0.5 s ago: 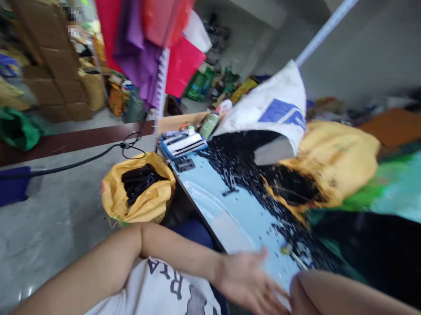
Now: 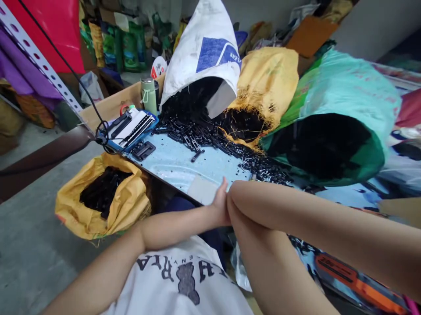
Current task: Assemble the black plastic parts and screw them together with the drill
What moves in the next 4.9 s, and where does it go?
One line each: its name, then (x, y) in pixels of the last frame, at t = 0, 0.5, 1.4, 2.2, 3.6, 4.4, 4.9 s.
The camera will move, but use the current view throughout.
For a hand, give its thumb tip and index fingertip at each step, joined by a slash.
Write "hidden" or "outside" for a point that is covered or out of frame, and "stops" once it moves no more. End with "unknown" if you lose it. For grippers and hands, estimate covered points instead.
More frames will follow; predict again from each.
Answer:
short black plastic link: hidden hidden (188, 135) (209, 191) (211, 187) (232, 186) (213, 179)
long black plastic housing: hidden hidden hidden (239, 146) (229, 197) (237, 192) (222, 193)
left hand: (220, 177)/(253, 189) (220, 178)/(218, 187) (192, 135)/(189, 132) (208, 193)/(211, 188) (211, 191)/(216, 184) (234, 190)/(238, 181) (217, 182)/(217, 174)

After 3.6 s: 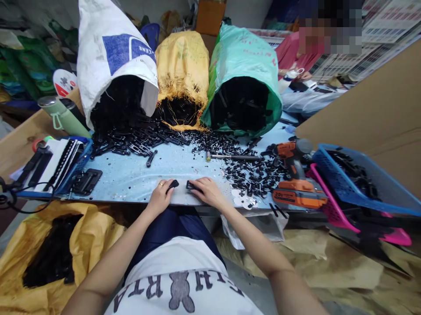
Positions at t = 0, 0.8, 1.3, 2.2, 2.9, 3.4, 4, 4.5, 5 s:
short black plastic link: (172, 185) (185, 177) (170, 177) (170, 178) hidden hidden hidden (177, 195) (177, 195)
long black plastic housing: (192, 186) (192, 178) (184, 184) (183, 187) (177, 190) (177, 187) (176, 188) (188, 187) (187, 187)
flat black plastic strip: hidden hidden hidden hidden (232, 156) (201, 195) (199, 190) (210, 192) (210, 192)
left hand: (172, 189)/(175, 180) (185, 180)/(187, 170) (173, 178)/(172, 170) (176, 187)/(177, 175) (184, 191)/(186, 185) (190, 191)/(192, 184) (194, 199)/(190, 188) (195, 153)/(197, 155) (171, 177)/(172, 182)
right hand: (192, 192)/(189, 182) (190, 183)/(186, 168) (183, 170)/(180, 160) (221, 130)/(226, 119) (234, 160)/(239, 159) (204, 201)/(207, 197) (203, 194)/(206, 191) (215, 168)/(214, 166) (216, 155)/(213, 150)

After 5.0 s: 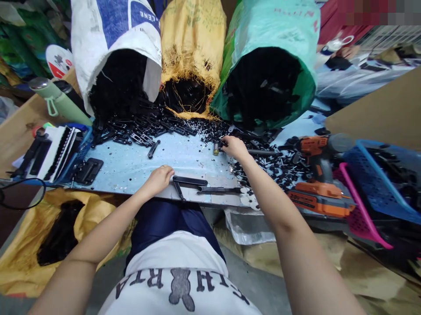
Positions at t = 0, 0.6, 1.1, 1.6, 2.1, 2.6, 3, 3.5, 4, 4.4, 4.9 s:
long black plastic housing: (189, 181) (192, 181) (192, 182) (200, 182) (203, 246) (185, 164) (181, 148) (177, 148) stops
flat black plastic strip: (219, 190) (219, 190) (219, 190) (205, 190) (224, 260) (189, 169) (181, 150) (175, 153) (175, 153) hidden hidden
long black plastic housing: hidden hidden hidden hidden hidden hidden hidden (194, 141) (191, 171) (199, 176) (193, 176)
short black plastic link: hidden hidden hidden hidden hidden hidden hidden hidden (153, 158) (174, 175) (181, 176)
left hand: (172, 171)/(173, 176) (177, 177)/(180, 174) (177, 180)/(180, 175) (190, 197)/(195, 184) (190, 230)/(193, 229) (192, 172)/(186, 157) (184, 147)/(179, 134) (137, 122)/(144, 121) (159, 160)/(158, 151) (174, 179)/(174, 171) (180, 179)/(184, 169)
right hand: (224, 147)/(222, 141) (211, 174)/(209, 174) (211, 183)/(207, 180) (208, 194)/(205, 182) (234, 245)/(222, 241) (188, 127)/(188, 125) (195, 88)/(194, 84) (203, 142)/(204, 140) (193, 176)/(191, 166) (195, 171)/(192, 166) (189, 179)/(184, 166)

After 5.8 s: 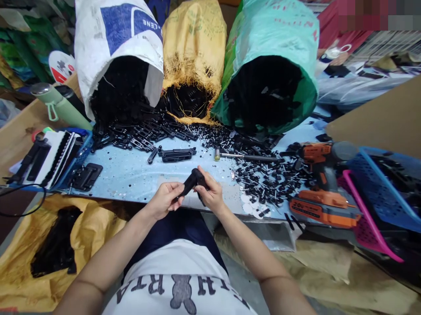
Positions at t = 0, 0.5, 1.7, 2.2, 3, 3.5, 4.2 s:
long black plastic housing: (201, 182) (199, 210) (227, 178) (227, 178) (216, 176) (188, 183) (195, 177)
short black plastic link: (188, 185) (181, 213) (207, 219) outside hidden hidden hidden
short black plastic link: (153, 155) (153, 155) (153, 155) (153, 155) (147, 156) (167, 174) (183, 173)
left hand: (186, 185)/(187, 193) (176, 214)/(168, 222) (200, 223)/(200, 219) (184, 203)/(187, 196) (150, 157)/(146, 155) (169, 178)/(168, 173) (181, 179)/(184, 168)
right hand: (197, 186)/(197, 167) (202, 218)/(192, 205) (215, 220)/(212, 205) outside (212, 173)/(211, 165) (189, 194)/(188, 181) (192, 182)/(189, 164)

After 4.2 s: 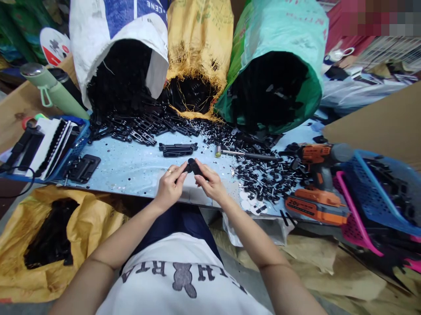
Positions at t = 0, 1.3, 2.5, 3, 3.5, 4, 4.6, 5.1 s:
long black plastic housing: (199, 171) (189, 182) (177, 184) (190, 184) stops
short black plastic link: (186, 167) (177, 200) hidden (177, 194) stops
flat black plastic strip: hidden (245, 136) (205, 189) (214, 190) (218, 196) stops
left hand: (185, 174)/(188, 162) (181, 181)/(190, 177) (195, 196)/(192, 181) (207, 167)/(210, 156) (206, 145)/(209, 143) (171, 179)/(171, 178) (175, 181)/(174, 180) (175, 180)/(174, 180)
right hand: (196, 177)/(193, 159) (249, 142)/(246, 136) (206, 195)/(209, 190) (213, 194)/(215, 189) (230, 145)/(228, 140) (231, 147)/(227, 143) (209, 184)/(205, 186) (208, 180)/(205, 182)

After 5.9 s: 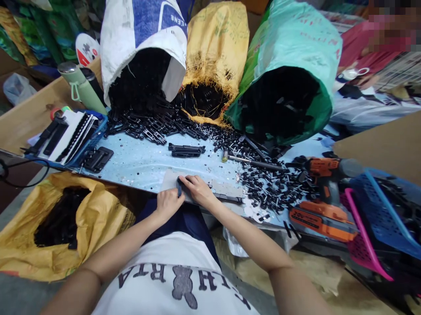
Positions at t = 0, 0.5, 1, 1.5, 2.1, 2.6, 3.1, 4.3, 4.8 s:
long black plastic housing: (184, 185) (184, 185) (195, 185) (199, 198) (201, 181) (190, 152) (186, 151) stops
flat black plastic strip: (226, 199) (226, 199) (213, 195) (215, 206) (203, 183) (190, 155) (184, 155) stops
long black plastic housing: hidden hidden hidden hidden hidden hidden (220, 127) (228, 189) (220, 176)
short black plastic link: hidden hidden hidden hidden hidden hidden hidden (175, 170) (189, 176)
left hand: (185, 193)/(180, 197) (184, 194)/(178, 195) (207, 200)/(206, 186) (199, 195)/(193, 192) (203, 191)/(200, 169) (187, 146)/(185, 141) (159, 115)/(164, 113) (176, 171)/(175, 174) (191, 178)/(189, 175)
right hand: (190, 187)/(179, 177) (189, 190)/(178, 179) (210, 200)/(206, 187) (215, 214)/(229, 205) (198, 154)/(198, 149) (208, 99)/(208, 99) (224, 131)/(228, 133) (231, 192)/(234, 182) (219, 172)/(217, 162)

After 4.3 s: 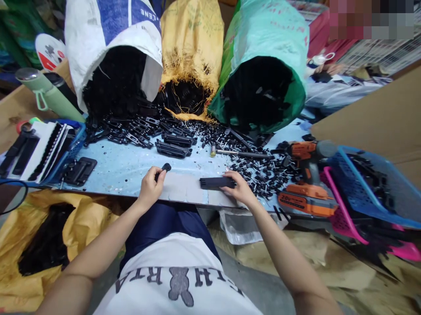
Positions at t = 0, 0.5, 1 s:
long black plastic housing: (218, 183) (209, 171) (188, 185)
short black plastic link: (162, 171) (177, 176) (173, 175)
left hand: (164, 173)/(163, 176) (180, 178)/(178, 175) (176, 175)/(176, 168)
right hand: (222, 185)/(223, 175) (207, 167)/(205, 157) (189, 189)/(186, 177)

